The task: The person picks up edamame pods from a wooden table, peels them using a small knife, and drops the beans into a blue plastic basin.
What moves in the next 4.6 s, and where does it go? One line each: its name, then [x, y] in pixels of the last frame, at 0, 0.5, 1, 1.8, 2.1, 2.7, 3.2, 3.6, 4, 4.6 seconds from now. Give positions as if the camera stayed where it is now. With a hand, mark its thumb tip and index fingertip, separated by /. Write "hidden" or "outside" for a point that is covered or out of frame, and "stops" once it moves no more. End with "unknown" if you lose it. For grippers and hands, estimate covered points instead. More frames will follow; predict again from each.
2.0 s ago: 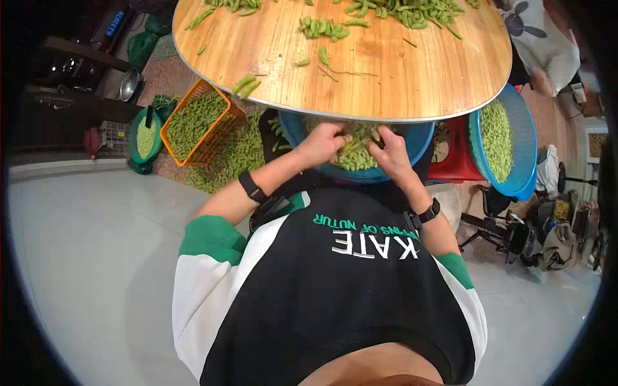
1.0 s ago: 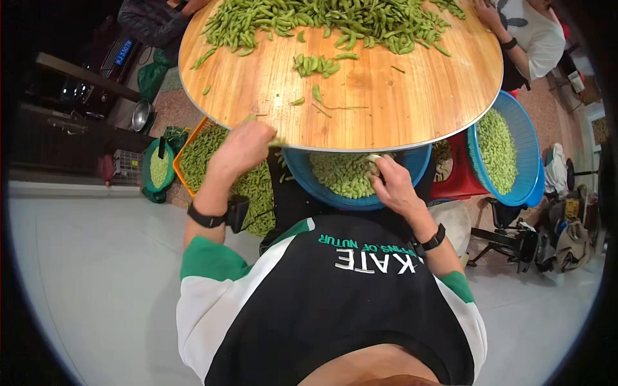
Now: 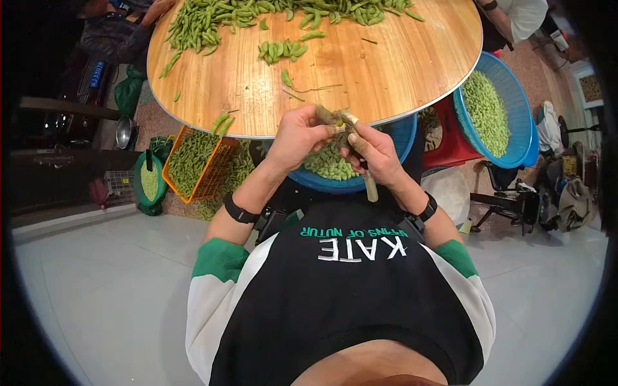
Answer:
short edamame pod: [340, 124] [341, 128] [351, 137] [346, 147] [338, 147] hidden hidden hidden hidden hidden
green edamame pod: [286, 78] [286, 78] [286, 78] [286, 78] [286, 78] [286, 78] [285, 72] [342, 111] [347, 118] [352, 128]
left hand: [335, 128]/[335, 124] [337, 133]/[339, 133] [346, 138]/[350, 139] [338, 150]/[342, 155] [332, 151]/[335, 157] [280, 107]/[269, 107] [281, 82]/[282, 72] [347, 114]/[349, 110] [341, 123]/[341, 119] [343, 130]/[348, 125]
right hand: [353, 137]/[338, 125] [355, 140]/[339, 133] [364, 148]/[346, 136] [354, 159]/[350, 149] [347, 158]/[348, 147] [350, 159]/[347, 147] [356, 143]/[344, 124] [361, 121]/[348, 121] [362, 128]/[344, 113] [366, 138]/[349, 127]

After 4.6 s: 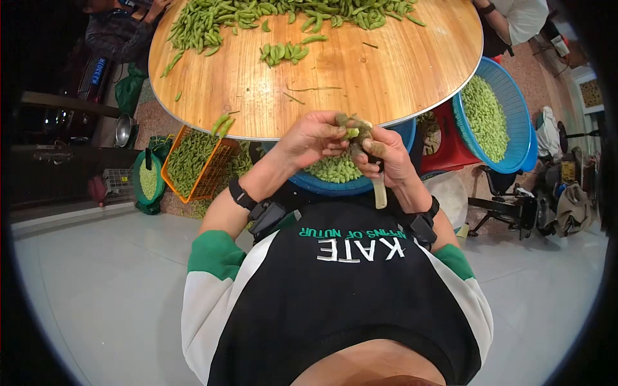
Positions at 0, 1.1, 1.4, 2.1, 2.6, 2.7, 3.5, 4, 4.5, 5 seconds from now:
small knife with cream handle: [378, 179] [378, 182] [375, 155] [362, 156] [368, 164] [369, 166] [379, 182] [380, 189] [379, 191] [380, 157]
green edamame pod: [351, 132] [351, 136] [352, 139] [344, 146] hidden hidden hidden hidden hidden hidden
long edamame pod: [315, 39] [315, 39] [315, 39] [315, 39] [315, 39] [316, 37] [363, 115] [361, 125] [360, 125] [362, 137]
left hand: [342, 134]/[348, 129] [345, 138]/[345, 139] [343, 144]/[343, 124] [332, 158]/[334, 142] [308, 54]/[306, 50] [310, 40]/[309, 37] [351, 118]/[356, 123] [346, 117]/[359, 118] [356, 136]/[350, 130] [350, 150]/[346, 150]
right hand: [365, 142]/[348, 131] [360, 143]/[357, 131] [358, 144]/[367, 127] [356, 153]/[355, 138] [355, 150]/[350, 134] [359, 150]/[354, 129] [377, 132]/[359, 114] [379, 136]/[362, 121] [378, 138]/[359, 125] [364, 146]/[370, 121]

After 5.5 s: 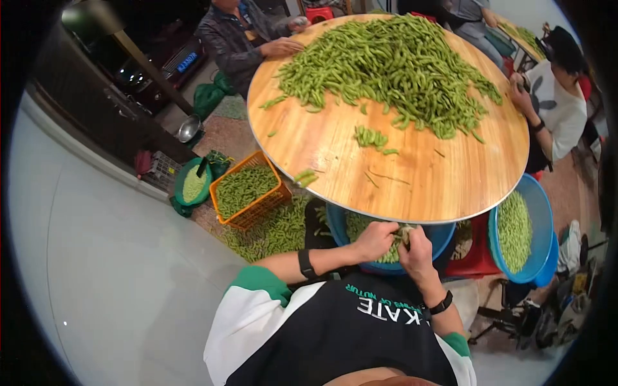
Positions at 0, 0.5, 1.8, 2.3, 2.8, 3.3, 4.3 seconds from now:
green edamame pod: hidden hidden [415, 211] [411, 218] [412, 220] [410, 223] hidden
left hand: [391, 235]/[395, 232] [393, 239]/[397, 231] [411, 214]/[414, 211] [403, 221]/[404, 218] [404, 225]/[402, 222] [402, 226]/[400, 224] [398, 164]/[403, 161]
right hand: [402, 242]/[406, 236] [404, 236]/[409, 233] [421, 226]/[414, 210] [417, 230]/[408, 216] [421, 229]/[411, 215] [410, 230]/[411, 219] [419, 237]/[417, 218]

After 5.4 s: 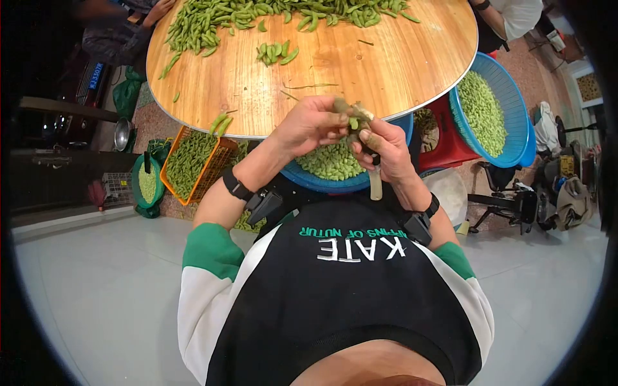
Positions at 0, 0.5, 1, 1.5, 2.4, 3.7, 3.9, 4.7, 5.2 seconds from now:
small knife with cream handle: [375, 174] [375, 182] [381, 176] [387, 169] [361, 174] [370, 167] [371, 168] [373, 174] [375, 177]
green edamame pod: [353, 123] [355, 124] [349, 124] [362, 121] [330, 128] hidden hidden hidden hidden
green edamame pod: hidden hidden hidden hidden hidden hidden [286, 49] [353, 112] [356, 119]
long thin plant stem: [312, 86] [312, 86] [312, 86] [321, 86] [199, 114] hidden hidden hidden hidden
left hand: [345, 117]/[348, 117] [346, 127]/[345, 119] [341, 127]/[346, 125] [322, 95]/[329, 87] [324, 135]/[321, 123] [284, 61]/[284, 53] [287, 64]/[288, 56] [346, 119]/[348, 117] [346, 121]/[348, 118]
right hand: [363, 132]/[348, 115] [368, 133]/[352, 118] [360, 140]/[351, 120] [375, 135]/[366, 114] [345, 135]/[330, 115] [359, 129]/[347, 115] [360, 130]/[348, 116] [372, 125]/[354, 108] [369, 129]/[354, 117]

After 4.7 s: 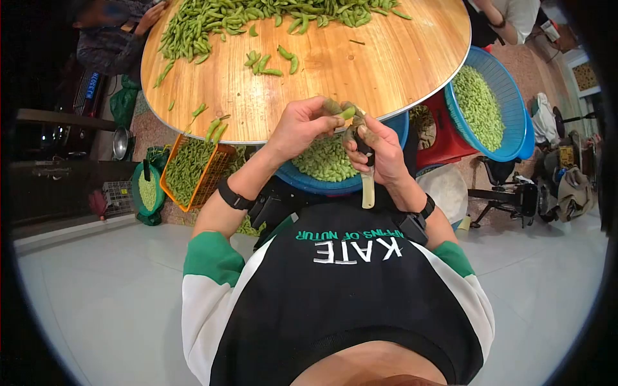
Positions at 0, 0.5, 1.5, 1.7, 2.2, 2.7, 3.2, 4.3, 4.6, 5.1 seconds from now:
small knife with cream handle: [368, 176] [370, 178] [368, 145] [365, 149] [365, 155] [366, 161] [366, 168] [371, 178] [367, 177] [366, 146]
green edamame pod: [346, 114] [348, 120] [350, 130] [350, 136] [338, 162] hidden hidden hidden hidden hidden
slender edamame pod: [272, 71] [272, 71] [272, 71] [272, 71] [272, 71] [271, 72] [339, 106] [346, 120] [343, 117] [345, 132]
left hand: [339, 121]/[341, 119] [338, 123]/[341, 120] [342, 140]/[345, 131] [338, 147]/[339, 143] [329, 172]/[328, 169] [262, 82]/[263, 78] [329, 113]/[333, 116] [337, 130]/[334, 123] [338, 129]/[331, 133] [335, 141]/[330, 142]
right hand: [365, 126]/[346, 110] [362, 131]/[347, 119] [353, 134]/[359, 116] [351, 143]/[357, 126] [351, 152]/[353, 142] [340, 159]/[342, 145] [354, 124]/[337, 109] [364, 125]/[344, 117] [359, 130]/[339, 118] [349, 138]/[352, 117]

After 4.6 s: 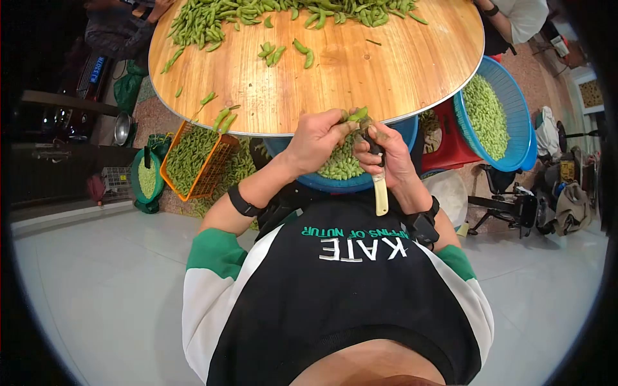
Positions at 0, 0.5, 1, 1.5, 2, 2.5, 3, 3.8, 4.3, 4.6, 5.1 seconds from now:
small knife with cream handle: [379, 178] [379, 147] [369, 153] [374, 160] [380, 167] [381, 171] [386, 178] [384, 140] [369, 152] [379, 148] [384, 163]
slender edamame pod: [357, 116] [358, 131] [304, 169] hidden hidden hidden hidden hidden hidden hidden hidden
green edamame pod: [300, 46] [300, 46] [300, 46] [300, 43] [367, 103] [363, 109] [372, 112] [365, 125] hidden hidden hidden
curved edamame pod: [309, 59] [309, 59] [309, 59] [309, 59] [309, 59] [309, 59] [309, 59] [309, 59] [309, 59] [309, 60] [368, 98]
left hand: [352, 127]/[345, 131] [349, 139]/[343, 140] [281, 181]/[282, 178] [292, 43]/[301, 37] [357, 112]/[359, 111] [356, 118]/[357, 121] [359, 123]/[359, 121] [353, 138]/[347, 137] [261, 162]/[267, 152] [303, 59]/[311, 53] [358, 104]/[360, 105]
right hand: [374, 130]/[354, 116] [362, 137]/[367, 116] [359, 150]/[360, 139] [363, 150]/[357, 132] [376, 117]/[359, 104] [375, 126]/[357, 110] [385, 123]/[371, 118] [369, 129]/[376, 108] [357, 147]/[359, 136] [362, 147]/[359, 130] [381, 115]/[368, 98]

